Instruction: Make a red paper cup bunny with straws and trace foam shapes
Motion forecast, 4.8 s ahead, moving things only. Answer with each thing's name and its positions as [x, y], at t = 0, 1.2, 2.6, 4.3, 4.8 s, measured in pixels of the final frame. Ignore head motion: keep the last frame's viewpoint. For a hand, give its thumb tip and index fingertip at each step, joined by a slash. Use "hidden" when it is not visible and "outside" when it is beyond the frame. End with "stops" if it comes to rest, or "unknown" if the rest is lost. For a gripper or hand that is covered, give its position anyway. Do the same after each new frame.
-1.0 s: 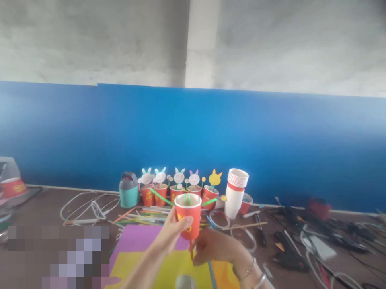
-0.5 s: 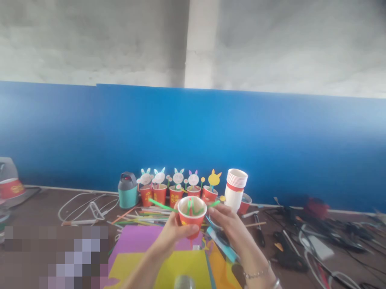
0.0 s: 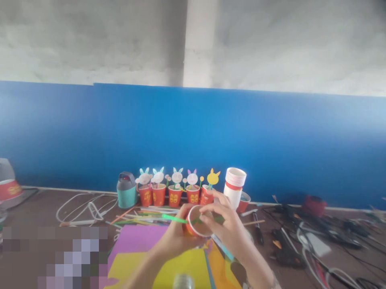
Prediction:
red paper cup with green straws: [195, 222] [197, 228] [188, 237] [189, 230] [183, 211]
left hand: [207, 241]/[201, 212] [201, 235]/[203, 218] [191, 242]/[195, 221] [188, 242]/[196, 216] [188, 208]/[186, 204]
right hand: [203, 216]/[201, 212] [216, 200]/[211, 202] unknown

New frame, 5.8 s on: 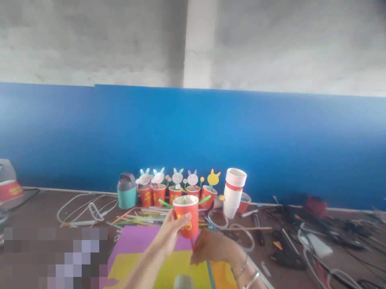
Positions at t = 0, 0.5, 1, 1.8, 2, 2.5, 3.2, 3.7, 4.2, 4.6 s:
red paper cup with green straws: [187, 217] [188, 217] [190, 226] [196, 245] [193, 254] [191, 241] [195, 253] [194, 223] [192, 223] [193, 226]
left hand: [191, 213]/[190, 209] [193, 214]/[194, 205] [192, 231]/[197, 215] [184, 210]/[192, 211] [185, 219]/[183, 229] [184, 206]/[188, 221] [190, 234]/[185, 240] [187, 212]/[189, 194] [200, 223]/[194, 206] [200, 221]/[190, 198]
right hand: [192, 266]/[198, 266] [205, 206]/[202, 203] [205, 210]/[207, 217] [205, 213]/[205, 220] [202, 221]/[207, 231] [202, 215]/[202, 222] [199, 230]/[212, 237] [206, 203]/[207, 216] [205, 204]/[204, 204] [205, 202]/[207, 206]

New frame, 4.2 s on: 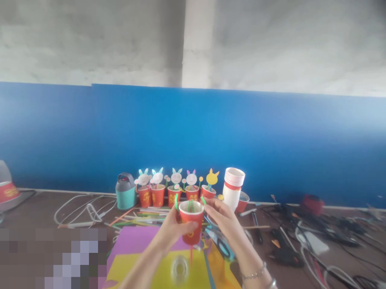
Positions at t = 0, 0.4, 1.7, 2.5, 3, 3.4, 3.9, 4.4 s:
red paper cup with green straws: [191, 222] [192, 225] [179, 218] [180, 220] [156, 248] [152, 250] [147, 248] [147, 248]
left hand: [199, 222]/[193, 206] [198, 220]/[189, 198] [183, 213]/[177, 197] [186, 221]/[181, 206] [161, 242]/[155, 232] [154, 243]/[146, 240] [190, 274]/[194, 253] outside/[208, 279]
right hand: [204, 204]/[203, 204] [204, 202]/[205, 205] [183, 246]/[185, 256] [185, 243]/[187, 252] [207, 243]/[209, 255] [211, 246]/[212, 257] [224, 232]/[220, 237] [221, 241]/[217, 235]

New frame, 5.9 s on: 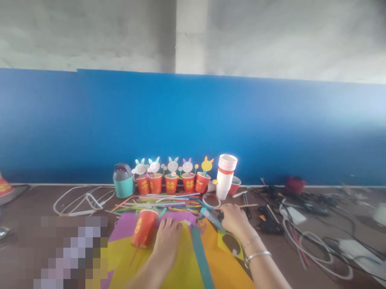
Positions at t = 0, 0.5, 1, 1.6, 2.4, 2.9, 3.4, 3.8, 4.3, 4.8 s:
yellow foam sheet: [142, 261] [142, 261] [153, 260] [153, 260] [153, 260] [153, 260] [153, 260] [153, 260] [156, 260] [157, 258]
light blue glue tube: [210, 216] [210, 216] [210, 216] [211, 217] [211, 226] [214, 231] hidden hidden hidden [219, 221]
left hand: [175, 232]/[181, 231] [195, 256]/[195, 235] [200, 264]/[198, 244] [202, 267]/[200, 253] [202, 274]/[200, 262] [205, 279]/[202, 257] [201, 274]/[204, 258] [197, 261]/[197, 268] [200, 283]/[202, 264] [199, 284]/[204, 263]
right hand: [223, 218]/[218, 211] [203, 224]/[199, 223] [225, 217]/[221, 219] [213, 215]/[216, 219] [218, 218]/[221, 219] [203, 208]/[200, 215] [200, 215]/[196, 217] [199, 212]/[197, 216] [198, 213]/[197, 218] [205, 219]/[201, 213]

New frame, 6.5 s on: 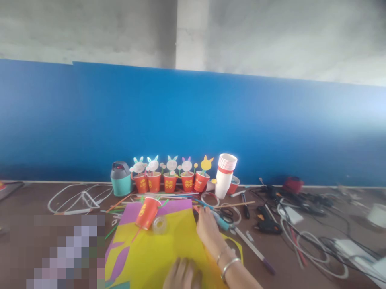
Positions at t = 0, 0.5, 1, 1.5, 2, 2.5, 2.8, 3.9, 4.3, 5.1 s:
clear tape roll: [160, 225] [160, 225] [160, 225] [160, 225] [160, 225] [157, 225] [182, 242] [197, 255] [197, 253] [194, 255]
white marker with purple end: [254, 250] [241, 240] [230, 231] [202, 235] [198, 217] [170, 224] [200, 239] [208, 257] [208, 256] [207, 259]
right hand: [204, 220]/[197, 210] [221, 212]/[217, 213] [229, 225]/[226, 222] [183, 234]/[193, 240] [191, 206]/[186, 216] [164, 232]/[167, 218] [195, 256]/[193, 237] [204, 288]/[198, 258] [209, 283]/[198, 256] outside/[198, 260]

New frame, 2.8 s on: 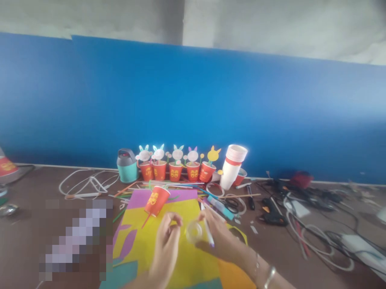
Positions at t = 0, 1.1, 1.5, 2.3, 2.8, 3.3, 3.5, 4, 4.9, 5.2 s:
clear tape roll: [194, 232] [202, 255] [203, 253] [201, 257] [201, 264] stops
white marker with purple end: [207, 227] [214, 244] [214, 242] [213, 246] [220, 237] [221, 234] [223, 232] [219, 234] [218, 234] [219, 230]
left hand: [179, 226]/[182, 228] [202, 270]/[204, 242] [184, 251]/[197, 246] [207, 277]/[201, 236] [210, 288]/[208, 239] [196, 281]/[202, 251] [198, 281]/[203, 253] [199, 280]/[199, 259] stops
right hand: [201, 242]/[199, 224] [209, 271]/[204, 243] [214, 266]/[204, 242] [215, 272]/[204, 245] [214, 240]/[205, 235] [214, 232]/[205, 230] [213, 228]/[218, 238] [211, 232]/[217, 240] [211, 232]/[216, 241] [214, 226]/[220, 237]

